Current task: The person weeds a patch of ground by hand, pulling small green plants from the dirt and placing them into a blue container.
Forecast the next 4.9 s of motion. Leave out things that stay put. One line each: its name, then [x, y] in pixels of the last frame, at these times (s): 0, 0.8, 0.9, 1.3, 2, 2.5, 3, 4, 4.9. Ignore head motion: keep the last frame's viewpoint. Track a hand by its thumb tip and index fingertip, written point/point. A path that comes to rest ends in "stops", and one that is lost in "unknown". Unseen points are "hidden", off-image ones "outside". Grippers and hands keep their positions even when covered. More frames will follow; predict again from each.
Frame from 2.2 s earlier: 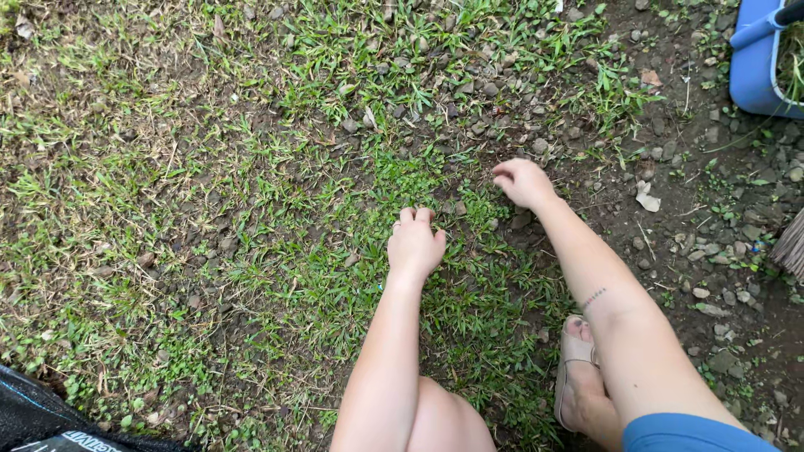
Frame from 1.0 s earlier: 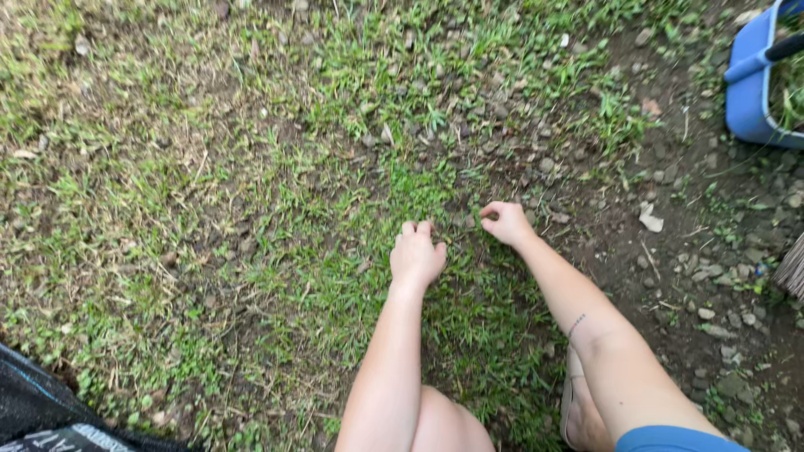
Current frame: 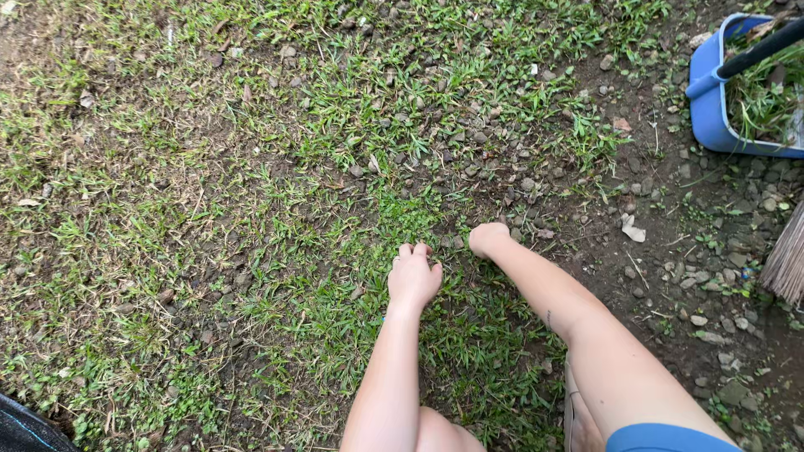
small green weed tuft with roots: [472, 247] [484, 242] [506, 223] hidden hidden hidden hidden hidden hidden
left hand: [438, 266]/[426, 251] [437, 267]/[425, 251] [436, 267]/[424, 250] [424, 263]/[411, 248] [417, 261]/[403, 247] [417, 262]/[402, 248] [414, 263]/[401, 247] [411, 261]/[397, 248] [405, 252]/[394, 242]
right hand: [483, 246]/[482, 246] [496, 237]/[502, 244] [518, 212]/[525, 224] [512, 209]/[508, 197] [457, 233]/[449, 224] [449, 250]/[448, 247] [427, 249]/[433, 240] [425, 253]/[427, 250] [432, 245]/[436, 242]

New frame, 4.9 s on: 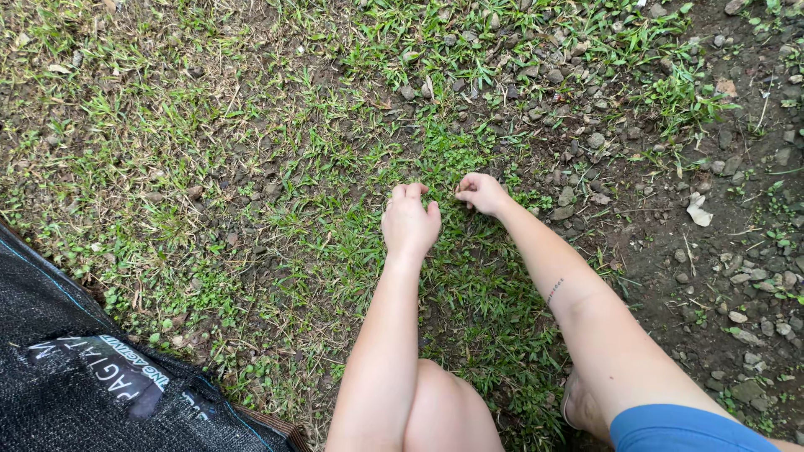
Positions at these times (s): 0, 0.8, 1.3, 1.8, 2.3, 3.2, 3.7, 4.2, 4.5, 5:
small green grass sprig: [460, 201] [503, 191] hidden hidden hidden hidden hidden hidden hidden hidden
small green grass tuft: hidden hidden hidden hidden [480, 220] [465, 219] [511, 194] hidden hidden hidden
left hand: [433, 204]/[422, 191] [431, 204]/[421, 190] [438, 207]/[425, 190] [436, 208]/[424, 192] [436, 208]/[422, 190] [432, 213]/[420, 195] [433, 215]/[421, 198] [412, 210]/[394, 192] [409, 209]/[394, 191] [418, 209]/[402, 189]
right hand: [458, 197]/[461, 194] [508, 183]/[512, 179] [559, 159]/[554, 146] [486, 205]/[491, 194] [474, 214]/[487, 196] [473, 211]/[477, 212] [508, 173]/[518, 172] [532, 137]/[546, 133] [450, 179]/[428, 165] [439, 181]/[418, 171]

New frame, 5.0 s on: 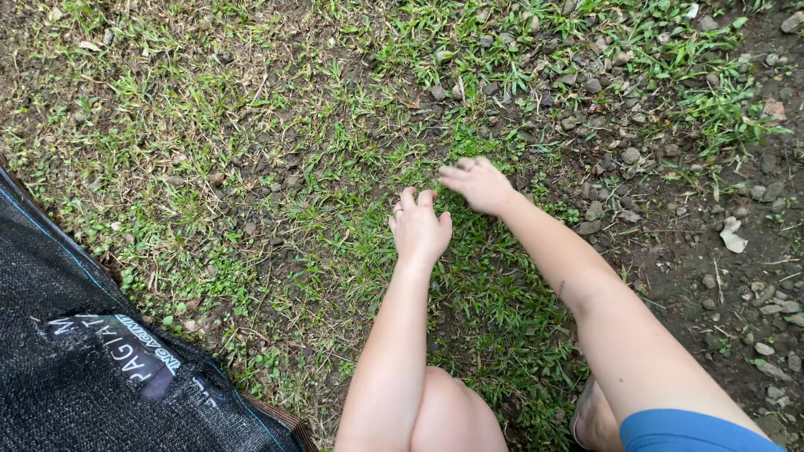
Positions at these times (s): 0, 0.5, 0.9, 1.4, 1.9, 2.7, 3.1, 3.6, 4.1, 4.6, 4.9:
right hand: [465, 188]/[445, 177] [464, 187]/[466, 185] [465, 189]/[471, 191] [497, 193]/[501, 194] [504, 211]/[506, 211] [480, 203]/[476, 195] [469, 197]/[472, 196] [474, 203]/[477, 205] [492, 188]/[493, 190] [594, 156]/[608, 140] [495, 193]/[492, 186]

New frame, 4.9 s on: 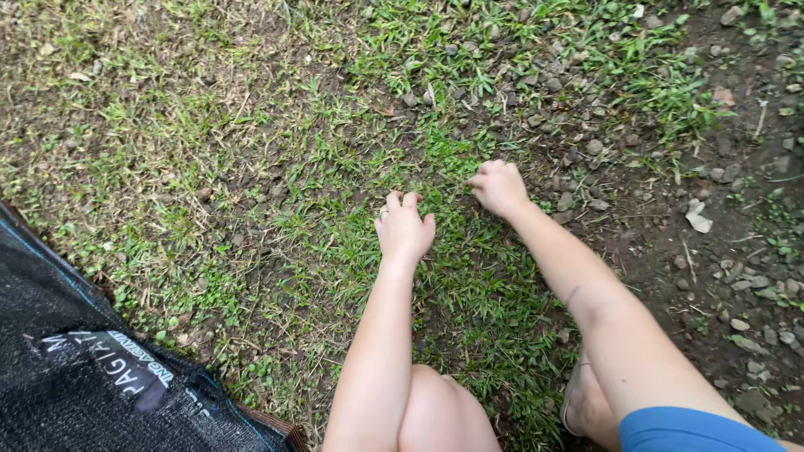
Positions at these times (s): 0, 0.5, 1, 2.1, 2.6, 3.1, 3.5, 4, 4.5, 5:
left hand: [429, 219]/[415, 199] [424, 220]/[411, 201] [424, 223]/[411, 204] [426, 223]/[414, 205] [456, 222]/[445, 201] [456, 218]/[445, 197] stops
right hand: [476, 192]/[473, 185] [467, 195]/[469, 194] [462, 204]/[464, 205] [470, 200]/[471, 197] [657, 128]/[676, 120] [521, 219]/[519, 202] [501, 213]/[493, 202] [499, 210]/[500, 207] [520, 216]/[520, 212] [565, 151]/[564, 145]

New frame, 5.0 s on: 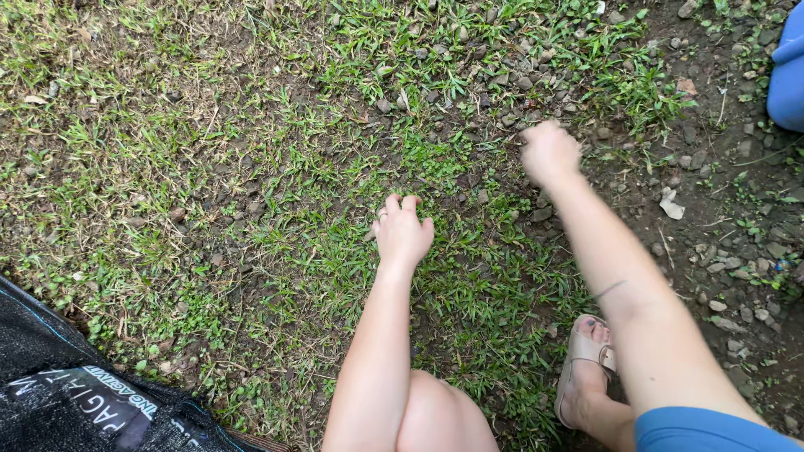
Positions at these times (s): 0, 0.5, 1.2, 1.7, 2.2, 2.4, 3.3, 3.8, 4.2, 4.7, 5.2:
left hand: [427, 222]/[414, 201] [418, 222]/[406, 203] [419, 225]/[408, 207] [419, 224]/[408, 205] [426, 225]/[414, 206] [428, 225]/[416, 206] [427, 227]/[416, 209] [426, 230]/[415, 212] [430, 229]/[419, 210] [467, 229]/[459, 209] [461, 228]/[452, 205]
right hand: [535, 148]/[533, 142] [471, 163]/[474, 159] [470, 170]/[471, 168] [476, 165]/[478, 164] [524, 146]/[534, 152] [521, 155]/[517, 143] [472, 171]/[476, 171] [473, 180]/[478, 179] [483, 178]/[489, 177] [635, 130]/[656, 132] [678, 212]/[682, 142]

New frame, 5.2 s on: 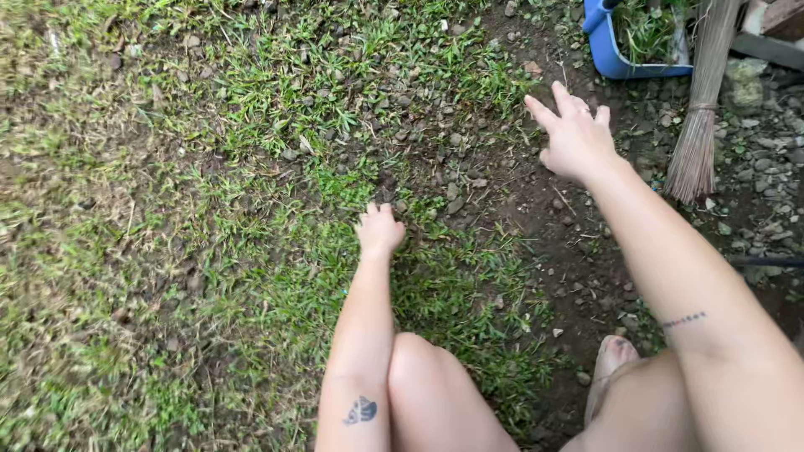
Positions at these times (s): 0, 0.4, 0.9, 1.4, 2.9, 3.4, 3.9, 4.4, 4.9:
left hand: [399, 225]/[386, 208] [392, 238]/[374, 224] [378, 245]/[368, 234] [397, 242]/[391, 230] [432, 219]/[424, 215] stops
right hand: [549, 152]/[528, 98] [521, 143]/[511, 138] [436, 180]/[436, 159] [503, 208]/[495, 197] [475, 234]/[477, 236] [476, 247]/[481, 242] [497, 201]/[497, 187] [483, 243]/[490, 231] [481, 247]/[488, 241]

